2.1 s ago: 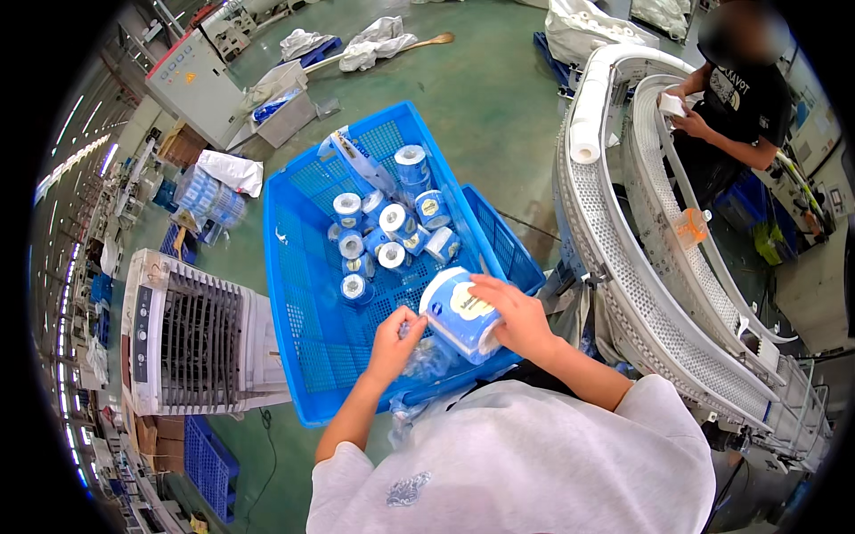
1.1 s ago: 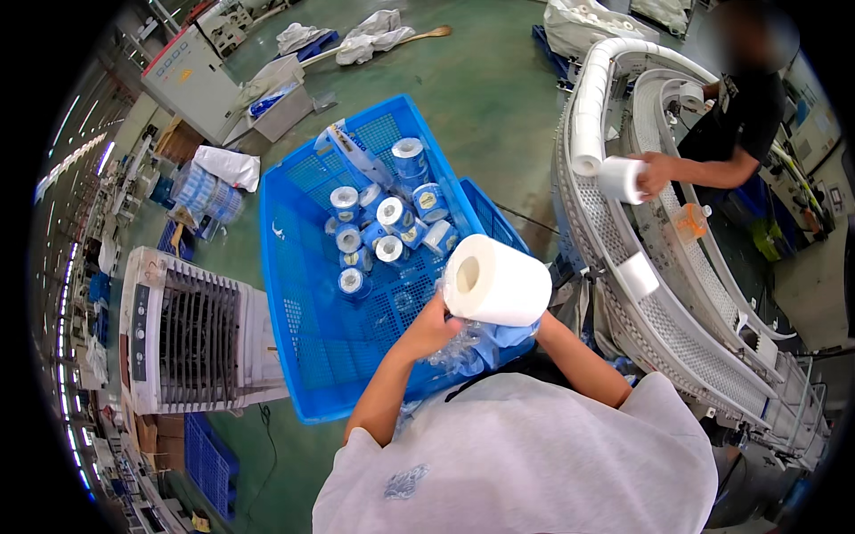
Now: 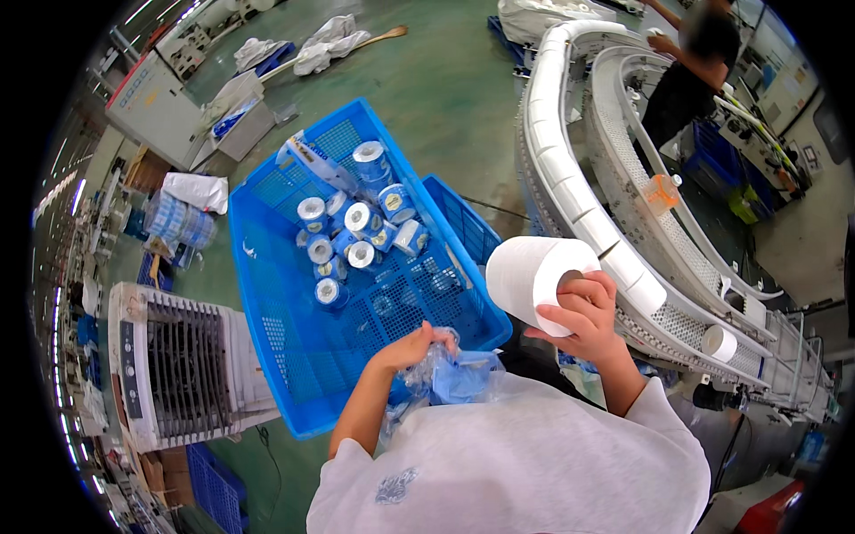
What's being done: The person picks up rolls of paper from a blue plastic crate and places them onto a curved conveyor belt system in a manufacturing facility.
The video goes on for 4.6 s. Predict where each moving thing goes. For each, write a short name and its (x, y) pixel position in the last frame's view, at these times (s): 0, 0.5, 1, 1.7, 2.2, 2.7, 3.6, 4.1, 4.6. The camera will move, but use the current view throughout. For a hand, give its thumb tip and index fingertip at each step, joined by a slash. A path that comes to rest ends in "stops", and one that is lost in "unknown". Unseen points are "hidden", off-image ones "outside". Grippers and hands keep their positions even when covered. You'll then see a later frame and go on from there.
toilet paper roll: (541, 283) (541, 276) (584, 277) (617, 296) (635, 342) (644, 283) hidden hidden hidden
blue and clear plastic wrapper: (452, 374) (476, 388) (460, 373) (499, 233) (561, 237) (572, 250) hidden hidden hidden
left hand: (431, 324)/(449, 355) (466, 412)/(485, 389) (477, 367)/(484, 344) (542, 246)/(558, 214) (576, 256)/(611, 238) (592, 271)/(619, 251) (602, 323)/(602, 321) (444, 288)/(452, 286) (376, 240)/(377, 233)
right hand: (532, 332)/(540, 307) (537, 315)/(550, 281) (618, 270)/(601, 264) (645, 302)/(631, 288) (665, 348)/(654, 335) (660, 290)/(667, 284) (545, 333)/(543, 330) (539, 373)/(537, 369) (585, 375)/(582, 366)

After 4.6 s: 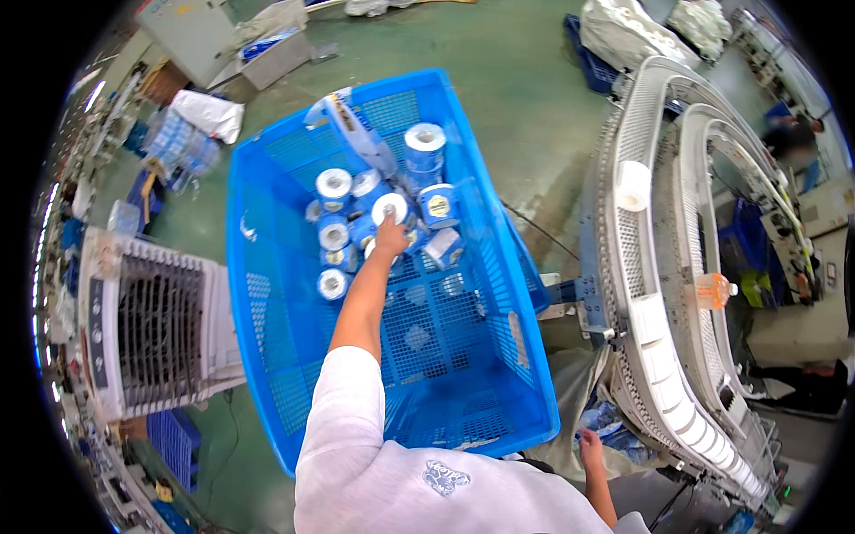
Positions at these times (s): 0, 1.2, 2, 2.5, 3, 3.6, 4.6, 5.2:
toilet paper roll: (391, 211) (506, 418) (512, 411) (542, 379) (549, 437) (534, 473) (602, 445) (592, 450)
blue and clear plastic wrapper: hidden (501, 404) (507, 396) (534, 371) (546, 428) (511, 417) (470, 432) (536, 453)
left hand: (404, 241)/(406, 232) (467, 419)/(461, 383) (486, 440)/(470, 358) (449, 428)/(465, 372) (499, 448)/(509, 372) (497, 520)/(514, 404) (481, 433)/(479, 394) (568, 453)/(575, 418)
right hand: (582, 438)/(581, 428) (526, 408)/(535, 374) (534, 425)/(540, 388) (563, 375)/(569, 343) (590, 427)/(592, 362) (510, 373)/(501, 371) (647, 424)/(644, 380) (602, 390)/(587, 392)

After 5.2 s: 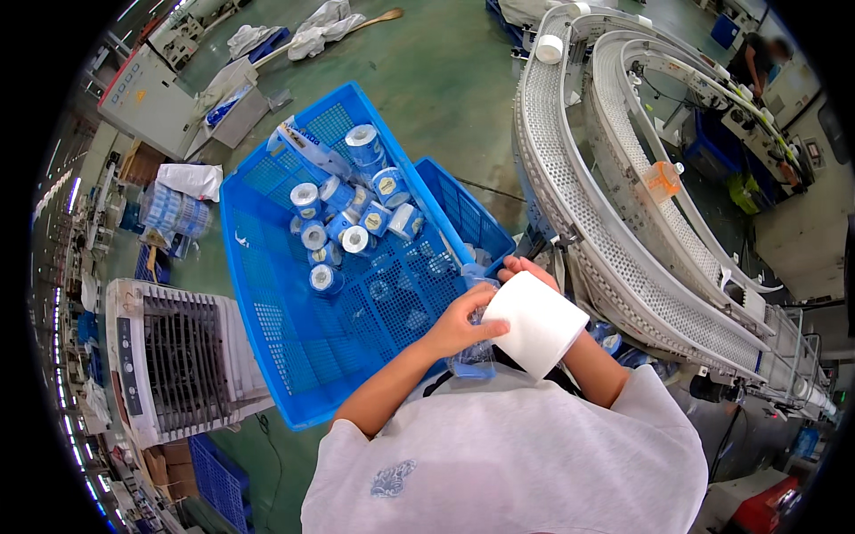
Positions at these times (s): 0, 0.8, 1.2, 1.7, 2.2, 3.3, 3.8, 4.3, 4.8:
toilet paper roll: (534, 323) (543, 247) (616, 242) (661, 286) hidden hidden hidden hidden hidden
blue and clear plastic wrapper: (474, 334) (464, 306) (400, 298) (326, 325) hidden hidden hidden hidden (418, 364)
toilet paper roll: (325, 279) (325, 279) (325, 279) (321, 278) (355, 274) (387, 363) (364, 366) (354, 330) (377, 303)
blue and clear plastic wrapper: hidden hidden hidden hidden hidden (390, 379) (358, 386) (357, 324) (376, 297)
left hand: (502, 326)/(507, 295) (485, 299)/(473, 265) (395, 295)/(385, 301) (341, 298)/(337, 295) (353, 271)/(350, 267) (422, 398)/(353, 344) (396, 390)/(336, 348) (381, 352)/(323, 322) (400, 352)/(338, 311)
right hand: (524, 263)/(509, 268) (572, 245)/(581, 221) (629, 247)/(632, 245) (670, 310)/(685, 303) (593, 254)/(599, 222) (416, 392)/(364, 308) (396, 397)/(353, 321) (399, 361)/(378, 309) (423, 316)/(400, 269)

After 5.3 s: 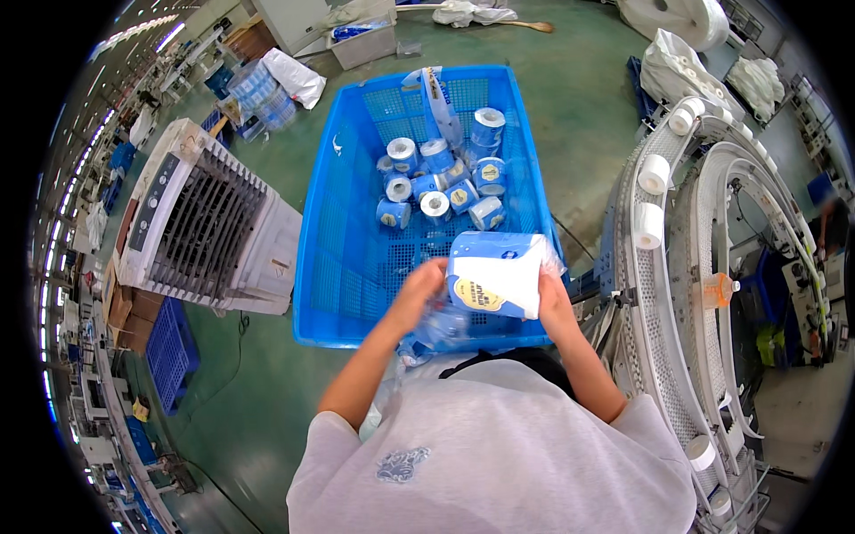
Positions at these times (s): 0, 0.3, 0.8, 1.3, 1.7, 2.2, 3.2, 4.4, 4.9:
blue and clear plastic wrapper: (436, 330) (476, 324) (471, 322) (460, 320) (466, 334) hidden hidden hidden hidden
toilet paper roll: (498, 274) (506, 267) (509, 269) (505, 275) (536, 329) (607, 280) (654, 304) hidden hidden
blue and clear plastic wrapper: (494, 264) (484, 262) (493, 261) (473, 293) (488, 322) (508, 331) (513, 371) (412, 237) (437, 250)
toilet paper roll: (434, 206) (434, 206) (434, 206) (434, 206) (434, 206) (434, 206) (434, 206) (435, 210) (479, 235)
left hand: (445, 270)/(454, 264) (465, 281)/(471, 270) (473, 284)/(479, 269) (463, 281)/(474, 257) (490, 312)/(513, 289) (482, 321)/(491, 304) (489, 388)/(500, 375) (446, 238)/(440, 227) (436, 220)/(445, 223)
right hand: (536, 270)/(522, 263) (564, 266)/(545, 271) (568, 247)/(549, 236) (543, 274)/(543, 249) (539, 280)/(514, 267) (619, 272)/(594, 258) (664, 316)/(670, 321) (626, 461)/(642, 454) (564, 276)/(574, 251)

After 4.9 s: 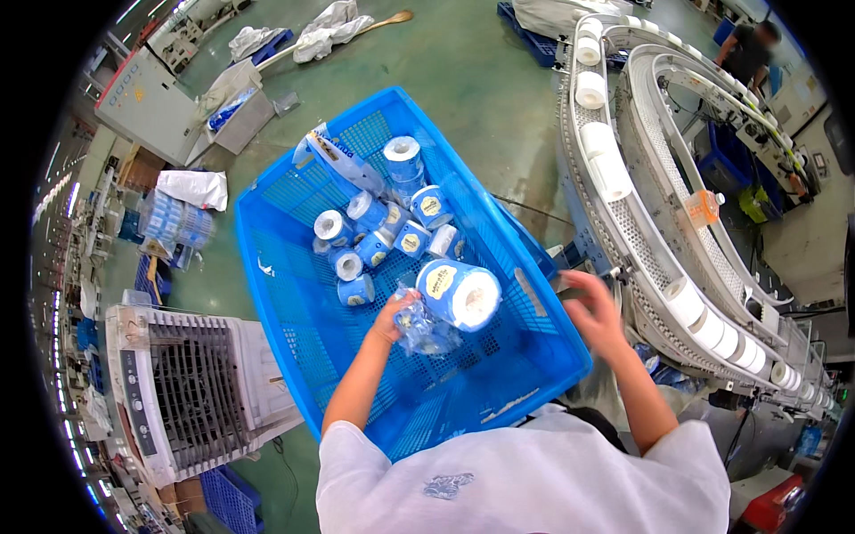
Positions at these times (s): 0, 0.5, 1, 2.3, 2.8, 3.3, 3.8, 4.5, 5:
blue and clear plastic wrapper: (423, 327) (466, 366) (490, 389) (498, 376) (489, 380) hidden hidden hidden hidden
toilet paper roll: (458, 294) (505, 326) (497, 338) (612, 356) (629, 320) (582, 347) (626, 315) (635, 277) (665, 263)
blue and clear plastic wrapper: (452, 290) (497, 321) (493, 320) (541, 259) (516, 302) (525, 237) (472, 293) (493, 374) (484, 378)
left hand: (407, 298)/(416, 295) (467, 341)/(431, 304) (484, 349)/(467, 313) (481, 369)/(477, 350) (464, 365)/(458, 348) (484, 248)/(464, 246) (473, 312)/(457, 318) (482, 366)/(475, 361) (490, 371)/(476, 371)
right hand: (570, 309)/(569, 279) (529, 317)/(529, 285) (532, 309)/(530, 299) (636, 301)/(593, 291) (647, 281)/(623, 267) (603, 300)/(579, 298) (654, 310)/(652, 271) (676, 268)/(649, 258) (672, 255)/(675, 241)

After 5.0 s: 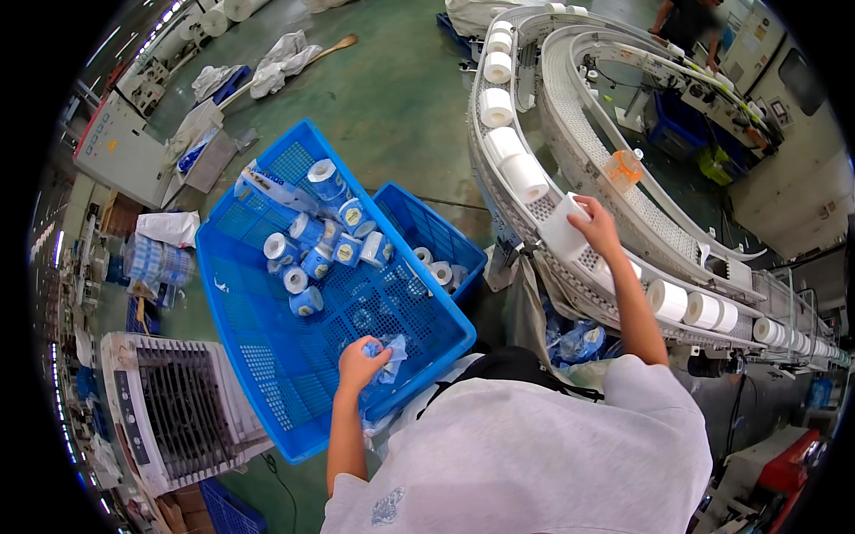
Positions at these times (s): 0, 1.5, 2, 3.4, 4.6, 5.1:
blue and clear plastic wrapper: (386, 358) (361, 261) (349, 330) (371, 386) (370, 414) hidden
toilet paper roll: (355, 218) (339, 223) (339, 286) (382, 353) (383, 368) (366, 354)
blue and clear plastic wrapper: hidden (349, 229) (347, 282) (393, 363) (424, 370) (345, 328)
left hand: (390, 351)/(379, 352) (343, 244)/(343, 239) (350, 317)/(345, 312) (372, 355)/(371, 339) (381, 374)/(381, 340) (373, 366)/(363, 344)
right hand: (571, 217)/(576, 203) (582, 331)/(584, 318) (372, 290)/(361, 251) (410, 330)/(394, 300) (399, 309)/(395, 300) (415, 291)/(405, 271)

